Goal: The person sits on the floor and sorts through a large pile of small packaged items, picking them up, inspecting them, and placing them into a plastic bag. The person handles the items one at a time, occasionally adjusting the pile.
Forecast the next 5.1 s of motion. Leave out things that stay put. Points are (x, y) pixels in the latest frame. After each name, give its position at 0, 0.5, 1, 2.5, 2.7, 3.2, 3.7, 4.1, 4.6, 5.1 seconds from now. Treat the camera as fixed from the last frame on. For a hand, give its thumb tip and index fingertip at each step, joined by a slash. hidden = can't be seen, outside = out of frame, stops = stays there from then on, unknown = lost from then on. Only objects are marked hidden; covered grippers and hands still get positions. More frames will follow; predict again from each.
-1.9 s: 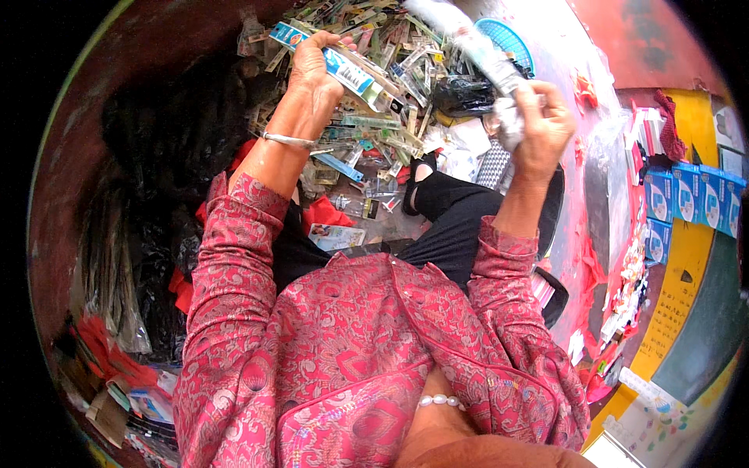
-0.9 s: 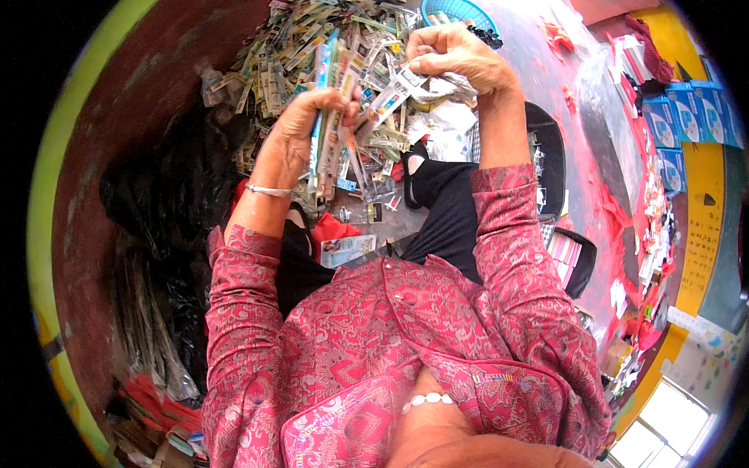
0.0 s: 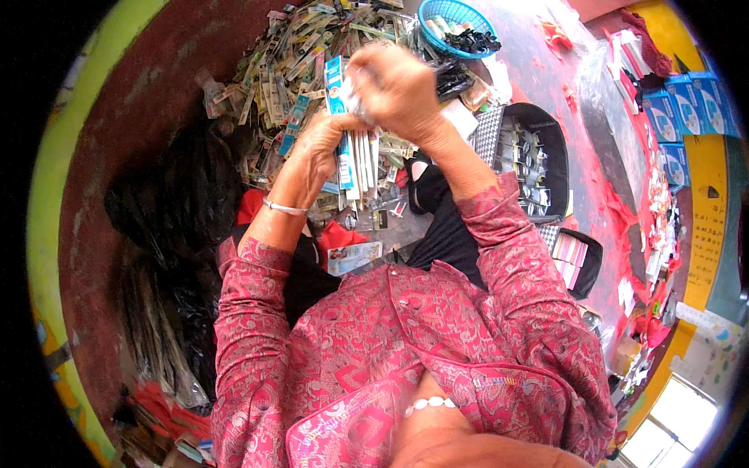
bundle of slim retail packets: (353, 131) (328, 117) (310, 114) (332, 115) (331, 113) (314, 112) (313, 109) (360, 146) (293, 107) (281, 95)
crumpled grey-white cloth: (360, 103) (374, 77) (382, 118) (402, 149) (401, 147) (403, 110) (382, 123) (359, 55) (365, 154) (349, 175)
slim white packet with dark red header: hidden hidden hidden (336, 136) (330, 135) (324, 129) (323, 134) (343, 182) (299, 118) (287, 111)
left hand: (369, 120)/(369, 114) (331, 95)/(331, 92) (304, 82)/(307, 84) (333, 96)/(346, 90) (336, 91)/(351, 81) (311, 85)/(312, 72) (313, 90)/(312, 74) (376, 137)/(381, 117) (275, 81)/(281, 72) (259, 79)/(263, 70)
right hand: (356, 70)/(364, 65) (380, 35)/(380, 41) (348, 90)/(354, 81) (354, 137)/(344, 131) (355, 134)/(342, 133) (376, 74)/(370, 79) (371, 94)/(373, 93) (369, 34)/(373, 32) (356, 141)/(354, 125) (350, 165)/(342, 160)

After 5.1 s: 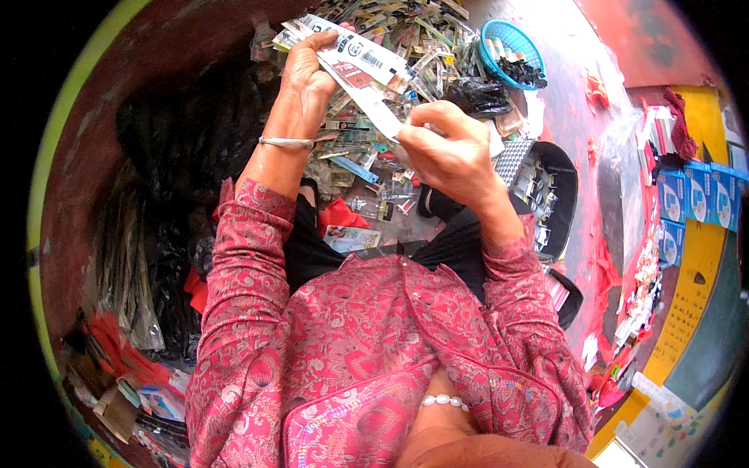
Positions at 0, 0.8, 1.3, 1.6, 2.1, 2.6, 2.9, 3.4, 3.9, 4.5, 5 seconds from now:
bundle of slim retail packets: (349, 56) (401, 109) (408, 114) (408, 132) (373, 93) (369, 69) (366, 73) (361, 70) (405, 107) (407, 111) (417, 136)
crumpled grey-white cloth: (406, 152) (475, 96) (490, 76) (445, 69) (385, 129) (404, 134) (421, 158) (573, 162) (478, 96) (483, 91) (493, 60)
slim white packet with black header: (379, 113) (419, 114) (424, 109) (421, 136) (381, 64) (375, 58) (372, 68) (370, 71) (412, 106) hidden hidden
slim white packet with dark red header: (349, 74) (376, 137) (386, 143) (378, 159) (375, 119) (373, 88) (376, 102) (497, 118) (406, 105) (415, 110) (422, 137)
left hand: (335, 33)/(339, 26) (414, 89)/(437, 93) (429, 111)/(438, 98) (431, 129)/(442, 110) (392, 75)/(396, 73) (381, 54)/(390, 52) (366, 46)/(378, 46) (364, 40)/(367, 38) (419, 81)/(432, 84) (423, 103)/(433, 93) (432, 138)/(441, 127)
right hand: (410, 143)/(407, 135) (459, 63)/(464, 58) (504, 40)/(508, 43) (453, 47)/(457, 42) (376, 104)/(386, 95) (382, 123)/(402, 110) (405, 128)/(410, 123) (567, 116)/(558, 115) (487, 64)/(456, 56) (501, 51)/(477, 55) (504, 38)/(504, 40)

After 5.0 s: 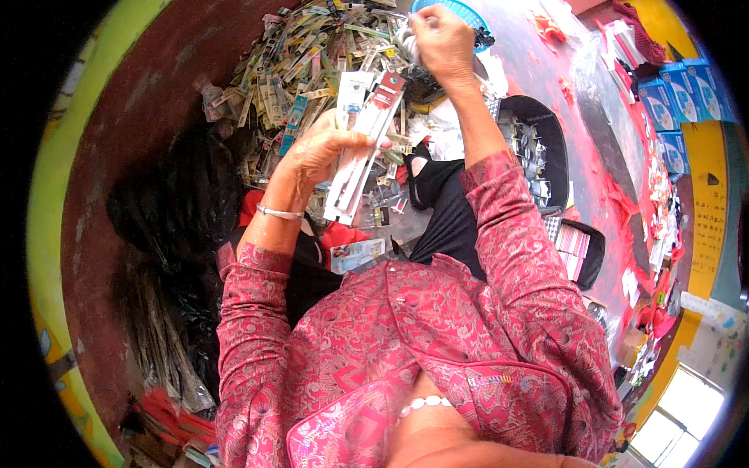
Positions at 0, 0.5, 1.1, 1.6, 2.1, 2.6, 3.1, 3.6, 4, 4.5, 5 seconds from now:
bundle of slim retail packets: (362, 145) (323, 117) (304, 107) (291, 96) (276, 122) (301, 131) (388, 84) (489, 96) (479, 141) (467, 162) (503, 152)
crumpled grey-white cloth: (408, 42) (435, 58) (364, 154) (414, 95) (448, 59) hidden hidden hidden hidden hidden hidden
slim white packet with dark red header: (366, 144) (330, 112) (308, 107) (289, 91) (277, 120) (298, 124) (386, 79) (445, 116) (479, 142) (468, 167) (503, 153)
clear plastic bag of packets: (445, 138) (445, 138) (445, 138) (445, 138) (445, 138) (445, 138) (445, 138) (445, 138) (445, 138) (448, 161) (461, 132)
left hand: (374, 142)/(382, 127) (324, 92)/(334, 78) (297, 86)/(296, 81) (288, 87)/(295, 72) (257, 79)/(266, 81) (292, 103)/(296, 95) (396, 71)/(389, 67) (428, 90)/(420, 91) (433, 156)/(438, 141) (441, 150)/(448, 145) (438, 113)/(438, 113)
right hand: (409, 17)/(412, 18) (427, 32)/(423, 41) (316, 154)/(327, 123) (316, 154)/(327, 135) (452, 19)/(443, 32) (347, 105)/(347, 106) (395, 87)/(371, 85) (477, 106)/(473, 107) (478, 152)/(479, 149) (462, 177)/(462, 177) (485, 157)/(485, 157)

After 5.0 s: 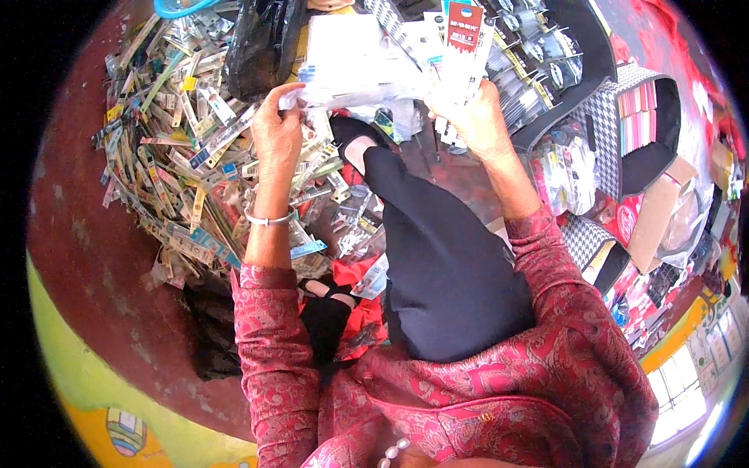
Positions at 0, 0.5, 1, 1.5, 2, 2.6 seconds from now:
bundle of slim retail packets: (458, 64) (409, 12) (315, 109) (276, 151) (365, 41) (341, 108)
slim white packet with dark red header: (459, 64) hidden hidden hidden (364, 45) hidden
clear plastic bag of packets: (357, 89) (357, 92) (366, 95) (371, 99) (362, 98) (357, 100)
left hand: (299, 97)/(302, 91) (316, 93)/(307, 110) (294, 81)/(296, 95) (294, 106)/(296, 93) (310, 97)/(298, 104) (306, 96)/(300, 110)
right hand: (429, 102)/(432, 96) (331, 41)/(338, 35) (327, 111)/(327, 93) (289, 157)/(282, 131) (333, 70)/(338, 64) (370, 111)/(366, 91)

